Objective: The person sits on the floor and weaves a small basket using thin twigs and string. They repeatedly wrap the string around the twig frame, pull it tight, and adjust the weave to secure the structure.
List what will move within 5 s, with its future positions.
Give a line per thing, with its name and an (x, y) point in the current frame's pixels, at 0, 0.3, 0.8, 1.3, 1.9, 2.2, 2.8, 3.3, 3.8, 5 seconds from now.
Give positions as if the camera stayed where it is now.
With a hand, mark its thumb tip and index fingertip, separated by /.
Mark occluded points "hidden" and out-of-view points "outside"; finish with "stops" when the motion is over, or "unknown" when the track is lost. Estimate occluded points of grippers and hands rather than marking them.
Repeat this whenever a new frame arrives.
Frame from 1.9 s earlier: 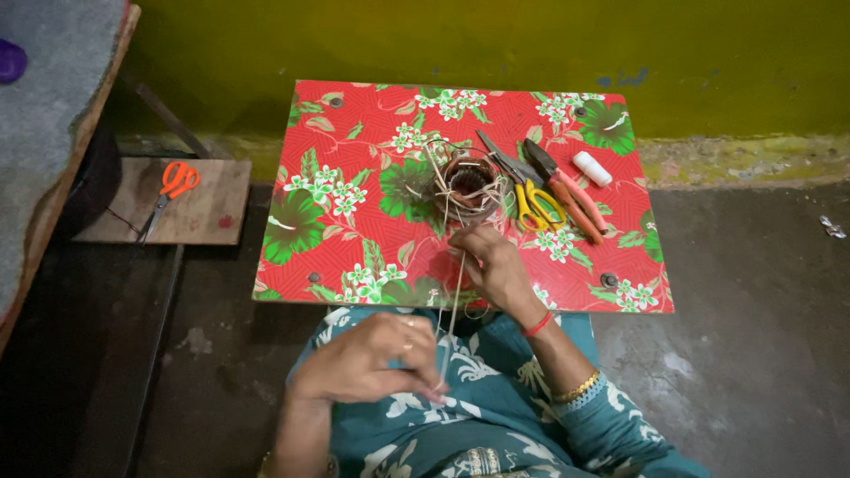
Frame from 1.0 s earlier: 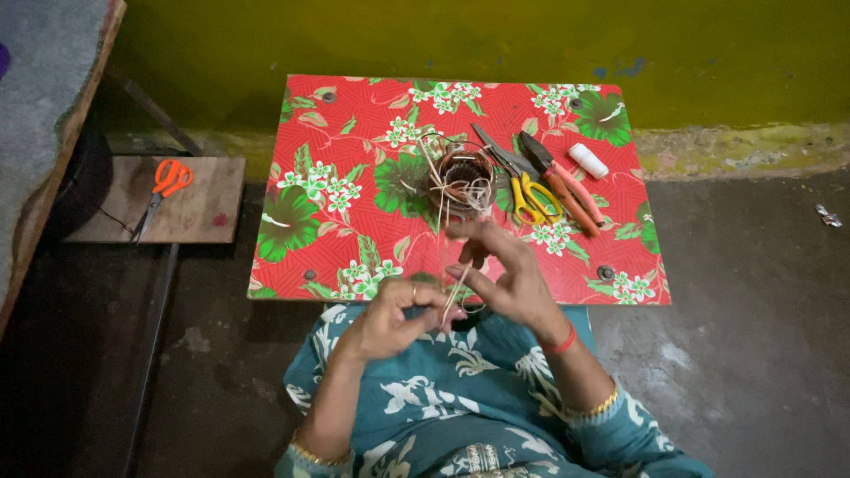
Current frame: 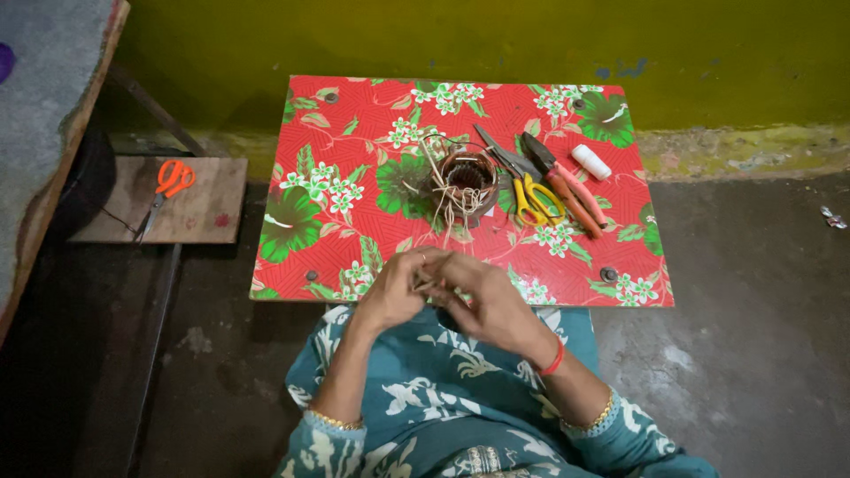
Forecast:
long beige string: (428, 279) (424, 260) (425, 250) (435, 229) (441, 256) (442, 276) (429, 303) (428, 313) (372, 247) (388, 202)
left hand: (439, 283)/(452, 259) (408, 261)/(421, 260) (423, 254)/(422, 256) (429, 253)/(425, 254) (436, 279)/(430, 285) (438, 336)/(430, 340) (416, 322)/(437, 274) (426, 357)/(394, 354) (343, 224)/(348, 223) (359, 203)/(361, 195)
right hand: (439, 290)/(432, 269) (451, 227)/(476, 211) (489, 185)/(492, 188) (556, 85)/(551, 88) (495, 118)/(494, 111) (468, 237)/(451, 219) (419, 368)/(427, 365) (427, 275)/(424, 235) (438, 296)/(432, 273) (510, 225)/(511, 226)

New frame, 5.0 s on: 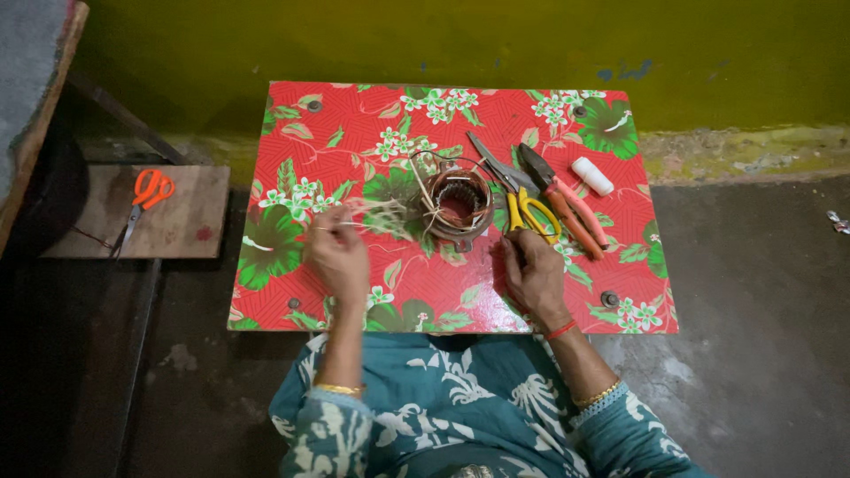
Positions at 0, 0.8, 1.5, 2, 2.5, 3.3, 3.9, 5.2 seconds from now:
long beige string: (372, 216) (355, 224) (360, 223) (359, 220) (356, 221) (353, 224) (354, 224) (362, 241)
left hand: (340, 218)/(342, 210) (436, 226)/(420, 218) (423, 221)/(417, 221) stops
right hand: (504, 241)/(506, 242) (503, 238)/(507, 237) (444, 220)/(453, 206) (444, 222)/(456, 209) (444, 219)/(455, 210) (450, 206)/(457, 203) (448, 198)/(455, 198) (459, 204)/(465, 213)

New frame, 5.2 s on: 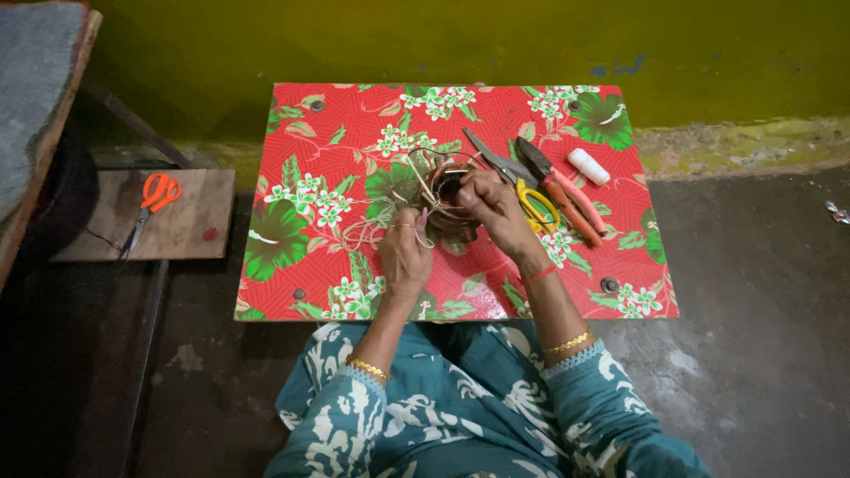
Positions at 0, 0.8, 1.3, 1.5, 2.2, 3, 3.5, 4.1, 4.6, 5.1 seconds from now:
long beige string: (368, 232) (379, 236) (417, 251) (402, 255) (379, 260) (229, 279) (312, 265) (341, 241) (304, 286) (395, 268)
left hand: (425, 214)/(419, 216) (435, 219)/(428, 225) (423, 266)/(416, 248) (405, 273)/(394, 255) (369, 272)/(363, 267) (144, 271)/(155, 279) (427, 232)/(397, 199) (309, 246)/(327, 249) (398, 257)/(366, 222) (448, 292)/(439, 290)
right hand: (461, 196)/(467, 205) (464, 196)/(471, 204) (485, 180)/(478, 179) (491, 176)/(484, 184) (508, 190)/(505, 190) (581, 212)/(567, 213) (526, 240)/(525, 234) (602, 192)/(587, 187) (594, 273)/(553, 260) (633, 301)/(613, 278)

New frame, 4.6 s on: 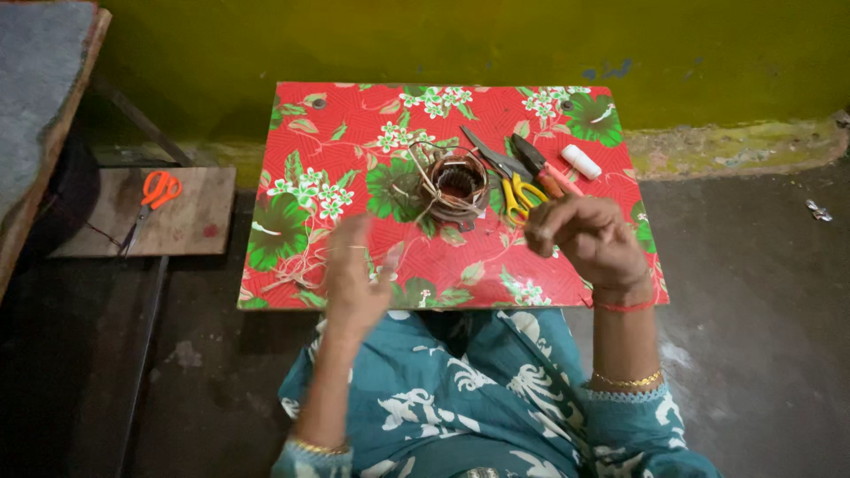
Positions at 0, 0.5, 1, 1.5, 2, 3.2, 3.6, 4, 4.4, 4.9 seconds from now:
long beige string: (312, 266) (397, 252) (438, 265) (461, 258) (466, 257) (479, 251) (588, 243) (490, 243) (436, 232) (457, 205)
left hand: (399, 245)/(367, 211) (447, 278)/(438, 277) (543, 412)/(543, 408) (430, 279)/(436, 271) (463, 273)/(463, 267) (356, 246)/(317, 193) (480, 302)/(465, 299) (317, 286)/(300, 286) (437, 238)/(439, 235) (345, 222)/(347, 214)
right hand: (586, 247)/(548, 239) (622, 271)/(603, 254) (473, 262)/(460, 217) (501, 291)/(499, 292) (541, 276)/(527, 263) (718, 204)/(660, 221) (815, 217)/(754, 235) (786, 192)/(740, 212) (488, 248)/(479, 207) (632, 205)/(632, 216)

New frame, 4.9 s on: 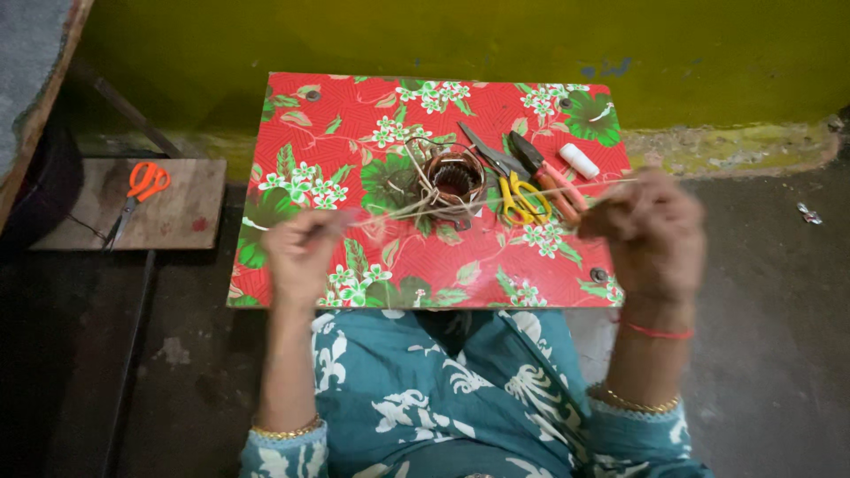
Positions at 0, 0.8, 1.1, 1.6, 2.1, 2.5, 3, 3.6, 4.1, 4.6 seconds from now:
long beige string: (458, 206) (471, 247) (505, 243) (503, 250) (505, 220) (515, 229) (458, 272) (509, 212) (449, 250) (509, 242)
left hand: (342, 220)/(345, 213) (382, 228)/(361, 190) (569, 305)/(549, 220) (497, 277)/(498, 270) (520, 239)/(526, 229) (401, 279)/(405, 281) (467, 276)/(458, 283) (348, 240)/(344, 254) (439, 248)/(447, 245) (417, 275)/(392, 234)
right hand: (635, 209)/(634, 220) (667, 196)/(649, 199) (592, 232)/(567, 218) (591, 200)/(570, 210) (553, 186)/(532, 180) (739, 145)/(755, 121) (469, 292)/(450, 278) (775, 184)/(742, 193) (450, 288)/(449, 230) (532, 206)/(515, 216)

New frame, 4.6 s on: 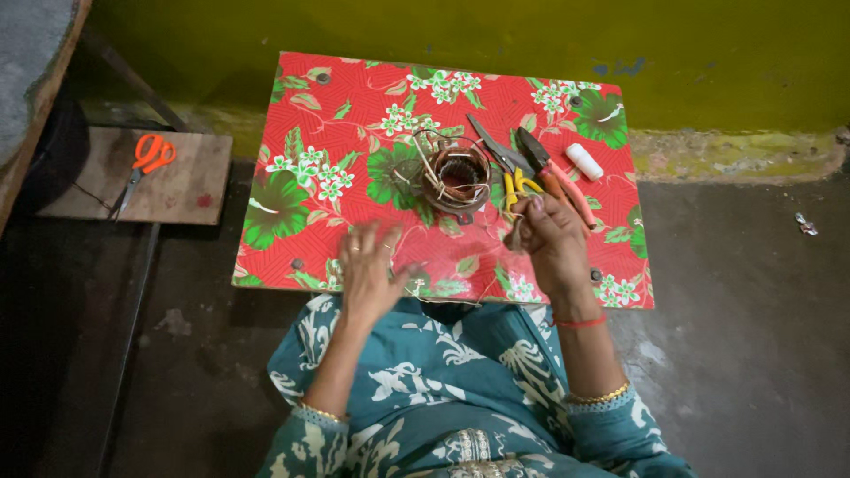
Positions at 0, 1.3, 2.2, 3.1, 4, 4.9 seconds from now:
long beige string: (511, 236) (467, 221) (528, 197) (520, 193) (519, 191) (512, 192)
left hand: (417, 263)/(394, 220) (468, 238)/(467, 239) (435, 196)/(434, 188) stops
right hand: (537, 202)/(519, 210) (493, 249)/(495, 202) (520, 198)/(535, 183) (510, 201)/(526, 183) (509, 201)/(525, 182) (501, 204)/(524, 182)

